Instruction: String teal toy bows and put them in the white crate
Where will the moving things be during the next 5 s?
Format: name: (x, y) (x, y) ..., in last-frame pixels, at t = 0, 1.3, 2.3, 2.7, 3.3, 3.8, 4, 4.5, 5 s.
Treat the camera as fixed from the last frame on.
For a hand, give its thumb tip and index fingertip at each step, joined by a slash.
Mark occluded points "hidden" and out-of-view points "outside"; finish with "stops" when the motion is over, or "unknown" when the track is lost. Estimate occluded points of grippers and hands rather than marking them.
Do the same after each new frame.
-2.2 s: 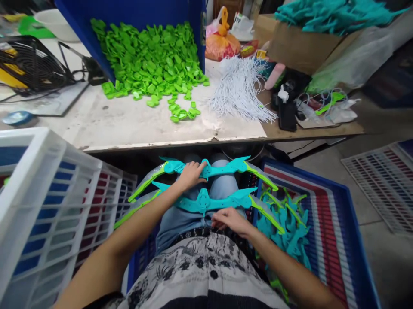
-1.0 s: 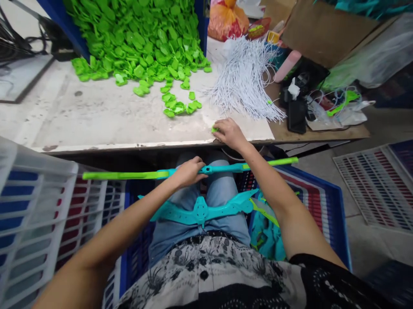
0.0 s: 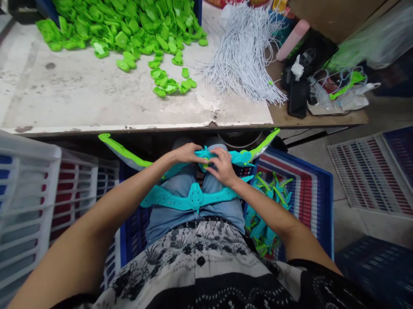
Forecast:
teal toy bow: (196, 197) (197, 195) (206, 188) (207, 187) (200, 192) stops
green plastic cap: hidden (200, 87) (206, 191) (209, 194) hidden hidden hidden hidden hidden
green plastic cap: hidden hidden hidden hidden (207, 105) (204, 103) (208, 105) (205, 149) (204, 160)
left hand: (207, 161)/(201, 159) (193, 188)/(199, 176) (209, 185)/(203, 189) (211, 192)/(202, 189) (195, 203)/(206, 188) (199, 166)/(198, 154) (204, 162)/(202, 152) (207, 150)/(204, 155) (208, 152)/(205, 157)
right hand: (206, 167)/(206, 160) (195, 94)/(198, 88) (209, 201)/(204, 194) (205, 197)/(208, 177) (206, 105)/(202, 104) (205, 99)/(203, 96) (210, 108)/(209, 107) (206, 151)/(203, 146) (204, 164)/(201, 162)

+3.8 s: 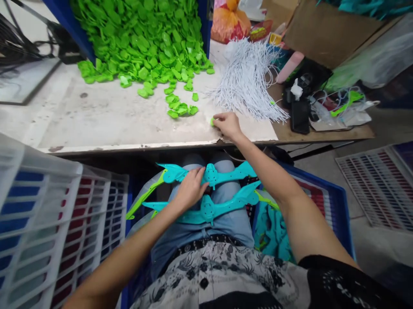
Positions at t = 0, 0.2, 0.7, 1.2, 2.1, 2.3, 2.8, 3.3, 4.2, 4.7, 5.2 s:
teal toy bow: (211, 175) (212, 175) (210, 177) (210, 179) (212, 176) (210, 174) (212, 178) (212, 178) (212, 178) (212, 178) (199, 175)
green plastic cap: (212, 122) (216, 124) (214, 165) (212, 176) stops
green plastic cap: hidden hidden hidden hidden (194, 96) (194, 95) (216, 126) (213, 193) (210, 205) (204, 204) (204, 204)
left hand: (207, 182)/(206, 170) (212, 177)/(209, 167) (216, 166)/(212, 170) (216, 167)/(213, 172) (213, 171)/(212, 168) (204, 173)/(205, 168) (212, 205)/(209, 193) (211, 187)/(210, 195) (216, 201)/(213, 198) (206, 191)/(202, 183) (193, 175)/(190, 173)
right hand: (213, 119)/(211, 116) (218, 127)/(217, 125) (215, 167)/(212, 162) (213, 180)/(209, 177) (204, 126)/(198, 121) (197, 112)/(189, 100) (217, 122)/(218, 117) (214, 197)/(210, 192) (208, 209)/(210, 188) (263, 111)/(258, 110) (261, 111)/(262, 114)

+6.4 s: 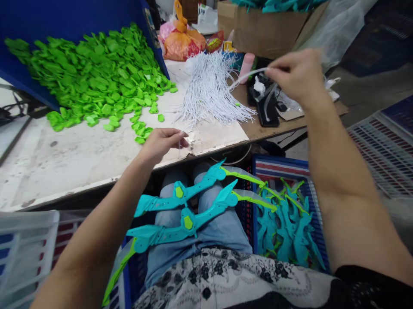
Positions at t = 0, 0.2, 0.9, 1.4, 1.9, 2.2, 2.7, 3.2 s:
white string: (248, 76) (201, 152) (247, 165) (258, 169) (255, 168) (251, 172) (252, 176) (262, 197)
white string: (245, 78) (201, 158) (242, 165) (244, 159) (245, 161) (247, 169) (215, 232) hidden
left hand: (183, 135)/(186, 138) (204, 141)/(207, 142) (245, 189)/(247, 175) (262, 221)/(262, 218) (271, 215)/(273, 215) (273, 213)/(276, 216) (185, 251)/(177, 264) unknown
right hand: (263, 75)/(261, 74) (227, 103)/(227, 108) (244, 186)/(244, 188) (285, 212)/(283, 214) (280, 213)/(274, 211) (280, 211)/(275, 206) (281, 213)/(275, 210) (288, 211)/(283, 210)

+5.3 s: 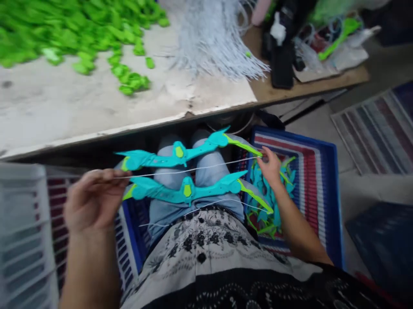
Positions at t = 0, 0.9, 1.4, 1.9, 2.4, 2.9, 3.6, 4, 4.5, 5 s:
teal toy bow: (179, 154) (190, 148) (185, 148) (183, 150) (186, 153) (186, 158) (194, 164) (194, 165) (191, 162) (195, 161)
white string: (194, 167) (128, 187) (108, 186) (83, 191) (90, 185) (106, 181) (52, 190) (44, 193) (66, 187) (142, 252)
left hand: (99, 177)/(107, 181) (64, 177)/(71, 177) (54, 161)/(65, 163) (45, 156)/(53, 153) (72, 161)/(79, 158) (120, 170)/(128, 165) (88, 162)/(98, 161) (95, 162)/(104, 163) (112, 163)/(117, 166) (121, 192)/(127, 191)
right hand: (258, 156)/(261, 147) (176, 153)/(167, 148) (176, 153)/(167, 148) (170, 156)/(162, 149) (90, 155)/(91, 156) (102, 114)/(108, 120) (105, 159)/(110, 163) (103, 163)/(89, 162) (113, 160)/(118, 164) (156, 168)/(156, 154)

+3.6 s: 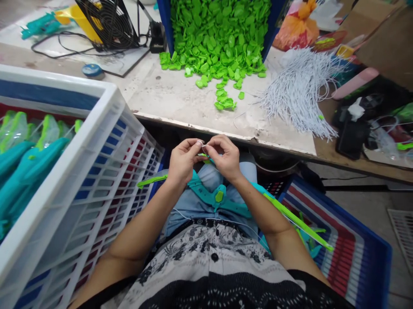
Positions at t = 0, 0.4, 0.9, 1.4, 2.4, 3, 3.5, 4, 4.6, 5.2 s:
teal toy bow: (239, 179) (236, 181) (237, 182) (236, 179) (230, 194) (242, 205) (251, 213) (324, 194) hidden (242, 136)
white string: (204, 151) (204, 151) (209, 153) (213, 220) (213, 220) (213, 220) (213, 220) (213, 220) (213, 220) hidden
left hand: (204, 143)/(201, 144) (207, 145)/(204, 147) (213, 150)/(209, 153) (192, 170)/(190, 171) (191, 182)/(189, 186) (193, 173)/(183, 178) (195, 165)/(187, 172) (164, 92)/(166, 95) (324, 136)/(345, 56) unknown
right hand: (208, 145)/(207, 149) (209, 147)/(201, 143) (213, 148)/(211, 152) (214, 166)/(217, 156) (206, 151)/(211, 165) (212, 152)/(214, 164) (232, 199)/(234, 175) (265, 164)/(278, 138) unknown

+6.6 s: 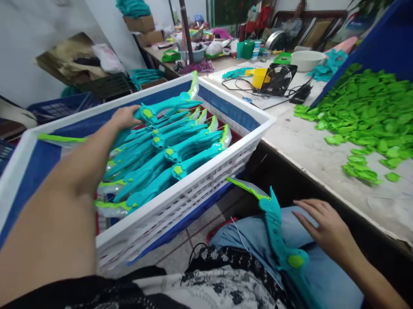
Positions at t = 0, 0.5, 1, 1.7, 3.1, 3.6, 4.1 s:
teal toy bow: (147, 115) (166, 124) (206, 142) (206, 142) (206, 142) hidden hidden
teal toy bow: (292, 260) (289, 255) (313, 252) (321, 257) (307, 243) (321, 250) (333, 255)
white string: (248, 249) (248, 249) (248, 249) (273, 279) (281, 251) (282, 240) (283, 250)
right hand: (294, 213)/(294, 203) (283, 262)/(291, 241) (313, 260)/(307, 236) (296, 231)/(300, 217) (277, 205)/(271, 187) (284, 199)/(278, 183) (280, 180)/(276, 180)

